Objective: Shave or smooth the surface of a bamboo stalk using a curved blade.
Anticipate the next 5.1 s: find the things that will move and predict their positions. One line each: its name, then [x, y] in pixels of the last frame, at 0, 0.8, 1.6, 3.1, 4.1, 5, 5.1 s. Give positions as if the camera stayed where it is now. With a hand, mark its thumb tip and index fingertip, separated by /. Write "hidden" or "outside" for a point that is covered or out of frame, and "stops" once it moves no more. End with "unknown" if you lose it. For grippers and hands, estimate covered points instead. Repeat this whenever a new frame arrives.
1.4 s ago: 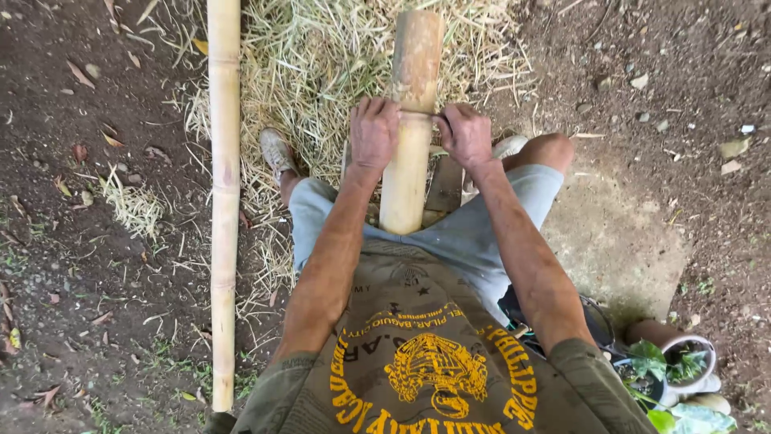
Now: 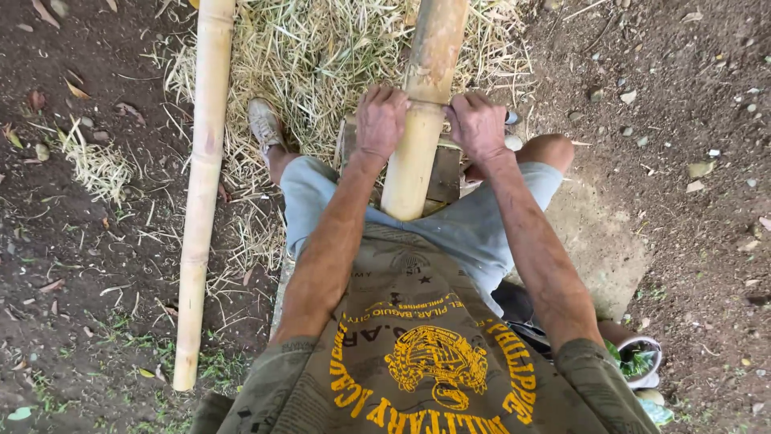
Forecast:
short thick bamboo section: [425, 102] [425, 102] [425, 102] [425, 102] [434, 144] [436, 106] [436, 106]
curved dark knife: [448, 106] [445, 120] [447, 120] [475, 142] [493, 129] [460, 134] [458, 128]
left hand: [407, 102]/[404, 103] [409, 120]/[407, 115] [416, 118]/[416, 112] [450, 140]/[451, 136] [435, 203]/[432, 182] [422, 131]/[425, 110] [425, 127]/[428, 116]
right hand: [446, 108]/[459, 111] [449, 126]/[458, 125] [450, 126]/[455, 124] [466, 143]/[474, 150] [476, 126]/[489, 134] [460, 138]/[466, 134] [459, 133]/[463, 128]

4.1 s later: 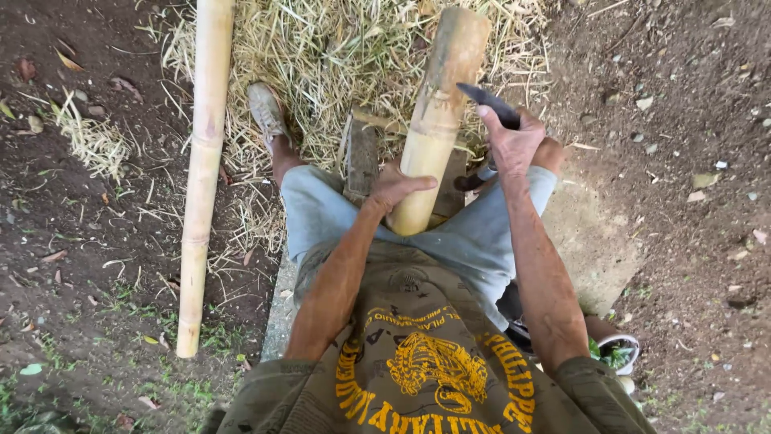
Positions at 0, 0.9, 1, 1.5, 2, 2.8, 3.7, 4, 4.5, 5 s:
short thick bamboo section: [437, 122] [445, 77] stops
curved dark knife: [500, 110] [466, 113] [464, 106] [461, 97] [464, 98] [464, 92] [460, 103] [461, 87] stops
left hand: [434, 183]/[431, 161] [427, 107]/[433, 84] [430, 103]/[434, 91] [427, 88]/[425, 84] [430, 84]/[427, 79] [430, 88]/[427, 80] [421, 96]/[419, 88] [422, 80]/[419, 75] [427, 90]/[427, 80] [432, 79]/[436, 65]
right hand: [483, 105]/[495, 115] [465, 117]/[471, 113] [465, 111]/[469, 106] [460, 98]/[467, 99] [460, 96]/[467, 98] [459, 99]/[468, 97] [461, 105]/[469, 107] [466, 91]/[475, 94] [466, 99]/[472, 100] [464, 95]/[467, 91]

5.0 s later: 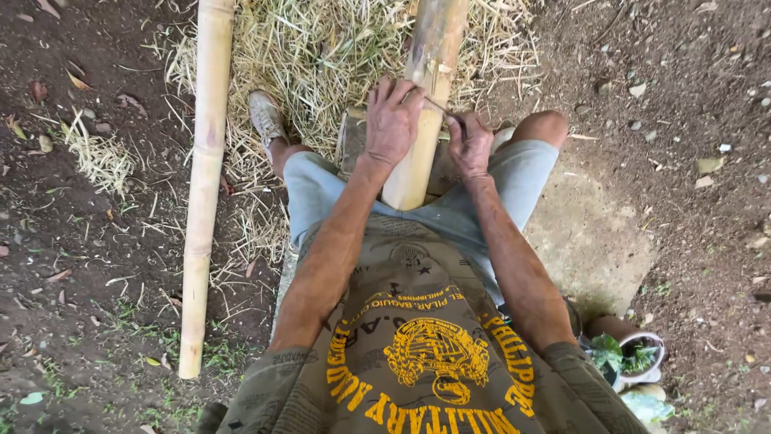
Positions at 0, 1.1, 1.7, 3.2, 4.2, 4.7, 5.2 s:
curved dark knife: [447, 113] [436, 144] [455, 81] [459, 88] [462, 83] [465, 86] [465, 97]
left hand: [419, 102]/[422, 90] [420, 154]/[421, 144] [413, 82]/[415, 73] [418, 86]/[413, 87] [415, 85]/[415, 85] [419, 88]/[417, 84] [409, 121]/[398, 105]
right hand: [450, 116]/[454, 112] [438, 152]/[442, 141] [457, 85]/[470, 84] [458, 94]/[472, 95] [462, 90]/[476, 91] [465, 91]/[478, 92] [462, 104]/[471, 108]

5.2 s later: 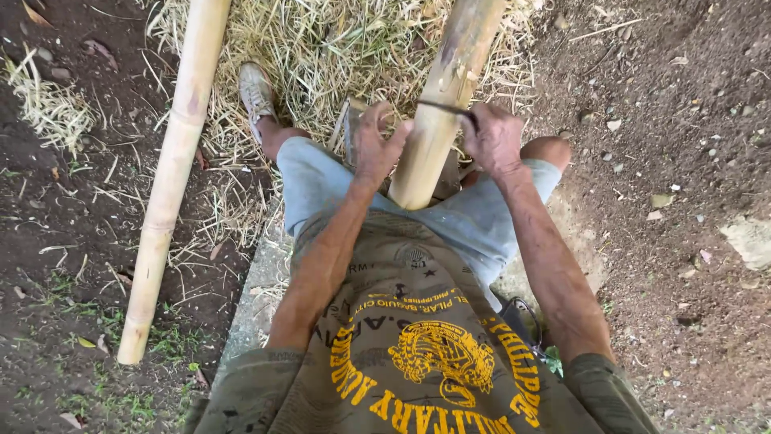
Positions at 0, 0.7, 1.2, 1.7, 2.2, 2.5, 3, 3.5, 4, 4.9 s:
short thick bamboo section: [446, 98] [441, 117] [460, 85] [460, 85] [460, 85] [460, 85] [460, 85] [460, 85] [460, 85] [448, 111]
curved dark knife: [463, 113] [472, 138] [473, 113] [466, 126] [466, 123] [466, 114] [469, 107] [466, 104] [463, 108] [475, 101]
left hand: [405, 126]/[396, 109] [447, 184]/[409, 151] [434, 99]/[435, 92] [427, 117]/[425, 113] [431, 112]/[432, 107] [432, 98]/[432, 94] [430, 94]/[430, 90] [426, 96]/[423, 91] [419, 103]/[421, 100] [434, 162]/[436, 152]
right hand: [459, 119]/[467, 124] [466, 142]/[477, 143] [470, 119]/[477, 119] [465, 128]/[475, 129] [468, 127]/[473, 130] [469, 117]/[479, 126] [472, 111]/[483, 118] [471, 111]/[480, 114] [468, 114]/[479, 117] [476, 104]/[489, 112]

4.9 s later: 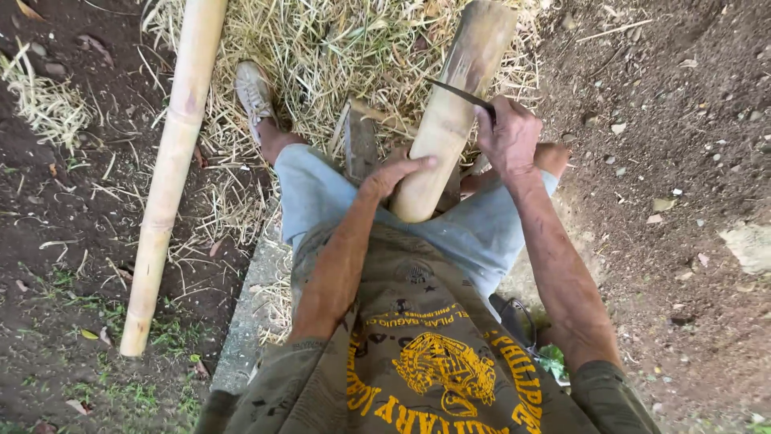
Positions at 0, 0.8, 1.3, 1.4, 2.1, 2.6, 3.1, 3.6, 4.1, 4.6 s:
short thick bamboo section: [451, 115] [462, 98] [462, 90] [462, 90] [462, 90] [462, 90] [455, 83] [444, 91] [461, 90] [461, 90]
curved dark knife: [478, 102] [476, 118] [470, 124] [478, 106] [474, 104] [473, 109] [536, 91] [525, 99] [515, 97] [513, 103]
left hand: [435, 163]/[438, 151] [434, 102]/[429, 75] [434, 107]/[433, 103] [440, 90]/[437, 86] [434, 86]/[434, 81] [432, 90]/[429, 88] [457, 144]/[445, 84] [439, 198]/[442, 193] [507, 94]/[506, 88] [421, 64]/[426, 67]
right hand: [479, 106]/[492, 115] [480, 124]/[485, 125] [470, 127]/[481, 131] [479, 113]/[486, 118] [478, 106]/[488, 113] [475, 111]/[486, 113] [523, 92]/[521, 104] [516, 105]/[516, 115] [511, 109]/[509, 119] [505, 112]/[503, 123]

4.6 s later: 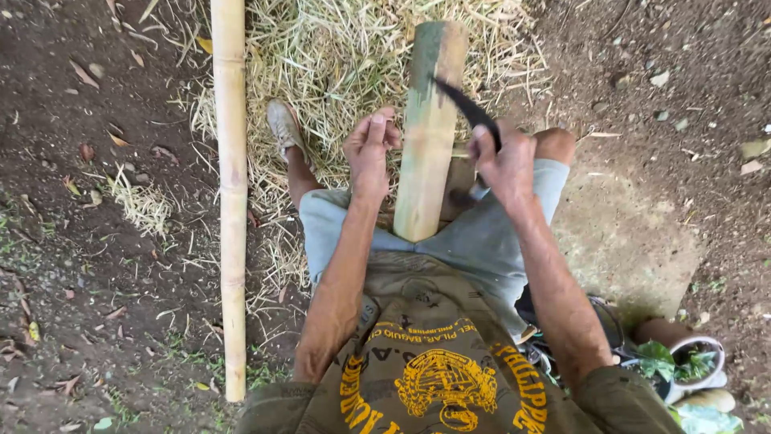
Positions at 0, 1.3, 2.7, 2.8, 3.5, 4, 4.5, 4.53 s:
curved dark knife: [481, 121] [451, 151] [453, 45] [452, 44] [446, 116] [451, 76] [460, 18] [461, 19]
left hand: [383, 115]/[390, 113] [383, 112]/[393, 131] [382, 2]/[391, 19] outside/[391, 15] [377, 80]/[378, 87] [380, 36]/[390, 51] outside outside
right hand: [476, 132]/[478, 142] [501, 118]/[495, 120] [515, 5]/[502, 18] [511, 4]/[499, 17] [491, 83]/[482, 92] [505, 38]/[493, 51] outside outside

